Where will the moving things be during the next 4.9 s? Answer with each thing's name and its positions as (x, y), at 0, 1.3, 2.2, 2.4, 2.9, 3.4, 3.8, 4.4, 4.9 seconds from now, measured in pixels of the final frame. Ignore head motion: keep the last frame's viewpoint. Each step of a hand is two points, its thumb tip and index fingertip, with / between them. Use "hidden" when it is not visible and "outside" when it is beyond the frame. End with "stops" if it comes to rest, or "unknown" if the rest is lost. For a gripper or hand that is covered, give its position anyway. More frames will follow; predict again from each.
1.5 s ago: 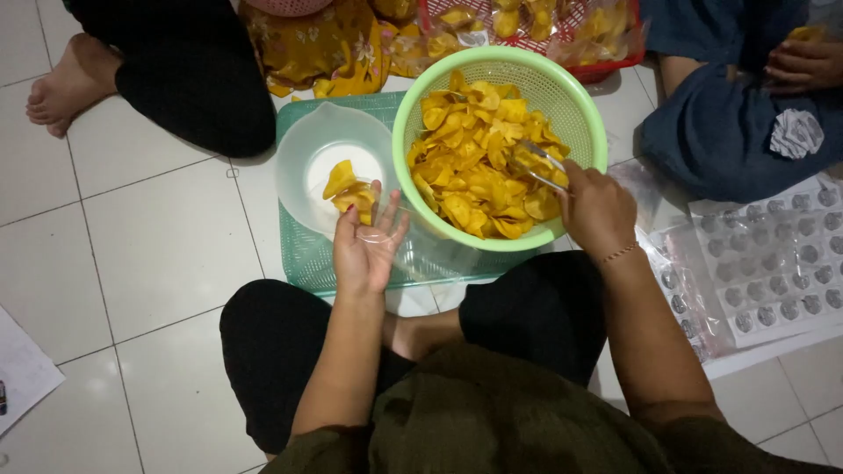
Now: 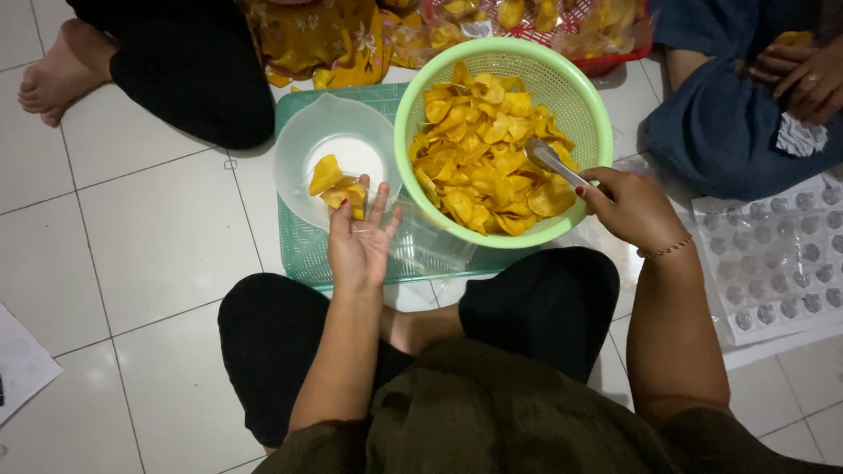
metal tongs: (561, 169) (560, 164) (549, 166) (550, 168) (592, 205) (530, 251) (507, 265) (505, 268) (487, 259)
clear plastic bag with several chips: (350, 201) (346, 199) (346, 197) (348, 197) (350, 191) (381, 189) (411, 194) (437, 194) (427, 193)
small yellow chip: hidden hidden hidden hidden (528, 183) (473, 219) (460, 218) (461, 208) (429, 206)
left hand: (345, 202)/(342, 182) (340, 203)/(335, 182) (339, 205)/(333, 183) (343, 203)/(335, 181) (356, 200)/(340, 178) (391, 199)/(372, 178) (429, 213)/(392, 190) (450, 216)/(425, 183) (453, 218)/(413, 182)
right hand: (588, 191)/(582, 182) (582, 172)/(579, 181) (579, 178)/(571, 182) (580, 178)/(571, 186) (633, 236)/(609, 220) (560, 285)/(543, 259) (529, 287)/(509, 275) (526, 284)/(504, 275) (510, 284)/(494, 312)

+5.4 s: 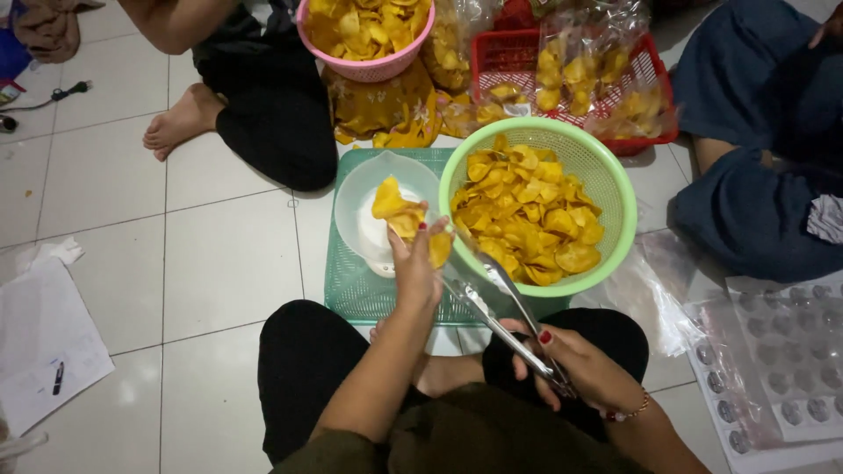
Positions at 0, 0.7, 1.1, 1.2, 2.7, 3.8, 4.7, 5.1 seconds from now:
metal tongs: (511, 320) (556, 305) (558, 289) (568, 282) (658, 236) (713, 14) (522, 127) (542, 101)
clear plastic bag with several chips: (411, 224) (397, 207) (393, 214) (393, 214) (562, 268) (641, 75) (635, 94) (635, 94)
left hand: (430, 231)/(397, 208) (384, 194)/(394, 190) (343, 202)/(327, 181) (322, 210)/(303, 180) (591, 232)/(586, 239) (477, 263)/(483, 258) (478, 256)/(479, 259) (478, 251)/(481, 255)
right hand: (541, 330)/(501, 330) (594, 315)/(536, 318) (594, 306)/(548, 283) (612, 303)/(558, 277) (598, 294)/(655, 212) (688, 26)/(705, 10) (541, 150)/(542, 131) (567, 125)/(561, 116)

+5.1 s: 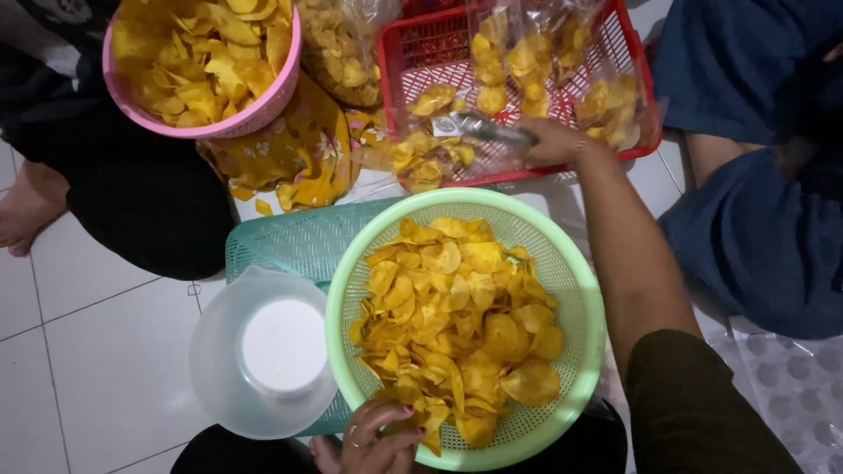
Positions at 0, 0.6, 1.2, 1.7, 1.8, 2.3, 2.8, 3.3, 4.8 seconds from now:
metal tongs: (490, 130) (646, 67) (683, 81) (564, 104) (578, 105) (553, 114) (581, 85) (585, 106) (653, 219)
clear plastic bag with several chips: (610, 111) (590, 121) (602, 118) (610, 104) (615, 104) (625, 111) (591, 112) (597, 118) (610, 134)
left hand: (418, 427)/(421, 436) (411, 426)/(419, 430) (421, 437)/(425, 432) (426, 432)/(434, 425) (427, 431)/(431, 426) (422, 430)/(429, 426) (423, 433)/(429, 431) (422, 431)/(430, 427) outside
right hand: (525, 159)/(517, 147) (618, 115)/(619, 89) (637, 143)/(658, 119) (561, 158)/(584, 136) (593, 148)/(591, 136) (576, 138)/(596, 86) (617, 118)/(612, 77) (611, 140)/(618, 101) (612, 247)/(620, 248)

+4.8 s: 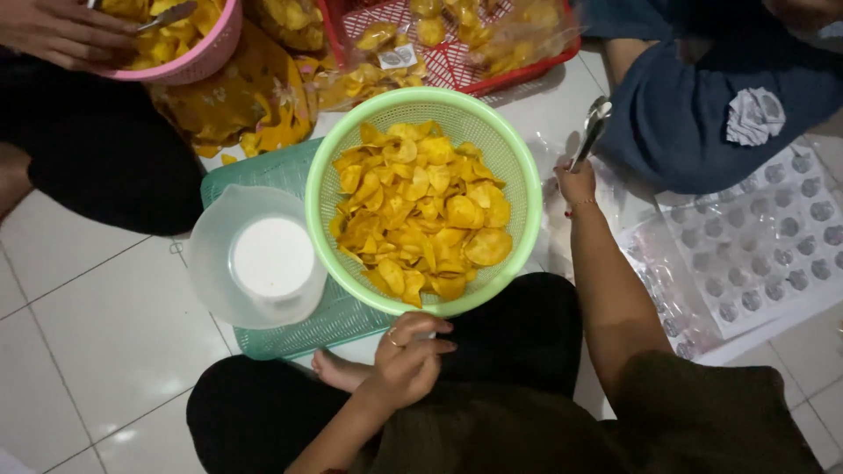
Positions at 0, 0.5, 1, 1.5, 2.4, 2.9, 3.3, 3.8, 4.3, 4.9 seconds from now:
metal tongs: (590, 134) (601, 126) (693, 211) (670, 266) (521, 302) (663, 222) (596, 182) (581, 280) (551, 307) (567, 293)
clear plastic bag: hidden (571, 198) (577, 223) (548, 297) (360, 322) (53, 451) (337, 342) (396, 328) (370, 366) (398, 329)
left hand: (436, 346)/(447, 345) (440, 341)/(452, 342) (497, 350)/(500, 319) (506, 318)/(510, 318) (318, 317)/(331, 311) (43, 449)/(39, 445) (263, 314)/(268, 310) (323, 298)/(341, 294) (319, 372)/(309, 285) (373, 335)/(365, 335)
right hand: (559, 168)/(566, 168) (570, 156)/(572, 153) (612, 220)/(630, 214) (590, 282)/(602, 273) (496, 316)/(507, 300) (649, 258)/(667, 258) (578, 214)/(599, 214) (508, 324)/(524, 301) (497, 328)/(513, 323) (512, 324)/(524, 313)

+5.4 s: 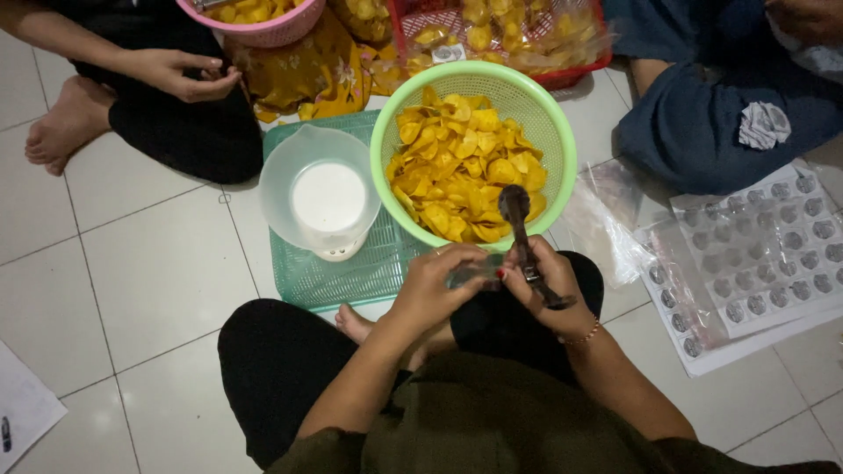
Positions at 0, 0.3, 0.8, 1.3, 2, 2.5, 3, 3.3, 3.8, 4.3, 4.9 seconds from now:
metal tongs: (524, 248) (526, 266) (526, 276) (510, 285) (650, 229) (494, 272) (501, 291) (501, 318) (539, 208) (553, 211) (524, 220)
clear plastic bag: (477, 273) (483, 282) (494, 285) (486, 296) (496, 221) (428, 289) (454, 274) (454, 267) (448, 266) (391, 254) (344, 232)
left hand: (483, 282)/(483, 260) (485, 298)/(494, 271) (479, 292)/(487, 287) (488, 313)/(484, 307) (484, 330)/(497, 308) (441, 314)/(391, 235) (450, 258)/(421, 213) (448, 255)/(425, 214) (433, 244)/(430, 212) (358, 229)/(361, 200) (335, 235)/(327, 202)
right hand: (502, 270)/(510, 260) (502, 277)/(511, 261) (512, 284)/(516, 259) (496, 302)/(498, 277) (557, 251)/(583, 236) (442, 330)/(428, 314) (476, 275)/(503, 259) (489, 267)/(499, 260) (498, 258)/(518, 241) (616, 239)/(553, 223) (546, 249)/(542, 254)

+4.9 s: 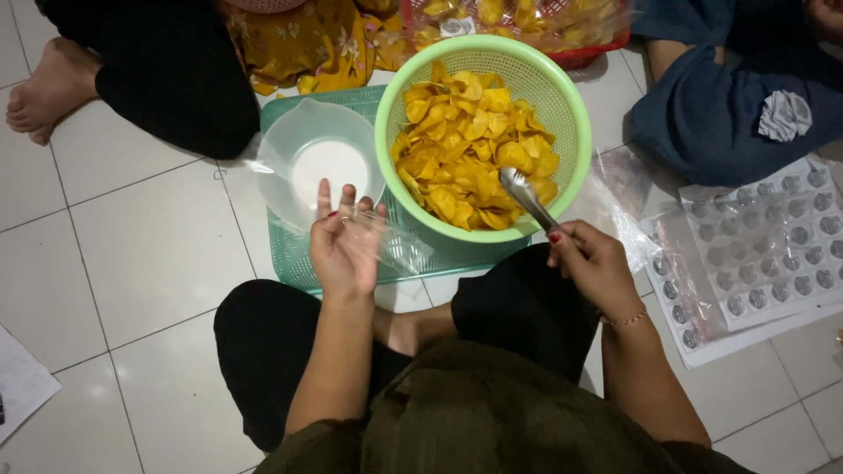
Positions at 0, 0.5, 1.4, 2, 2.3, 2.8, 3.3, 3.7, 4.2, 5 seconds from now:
metal tongs: (532, 205) (547, 214) (460, 267) (453, 247) (501, 255) (508, 224) (542, 229) (552, 214) (568, 194) (575, 160)
clear plastic bag: (345, 213) (283, 211) (374, 218) (401, 211) (336, 199) (439, 240) (453, 258) (407, 238) (382, 234) (380, 234)
large oval yellow chip: (533, 188) (493, 167) (395, 224) (386, 198) (326, 198) (398, 193) (390, 211) (354, 203) (322, 204) (317, 206)
left hand: (336, 217)/(327, 181) (325, 223)/(289, 182) (401, 226)/(369, 178) (449, 239)/(426, 190) (361, 208)/(353, 171) (444, 230)/(439, 193) (377, 207)/(399, 194) (343, 198)/(359, 192) (310, 203)/(323, 195) (308, 205)/(318, 195)
right hand: (554, 236)/(549, 241) (560, 237)/(563, 237) (494, 281)/(479, 296) (487, 274)/(477, 295) (547, 285)/(534, 299) (502, 286)/(521, 227) (534, 290)/(526, 241) (565, 250)/(561, 223) (573, 222)/(591, 200) (577, 186)/(593, 170)

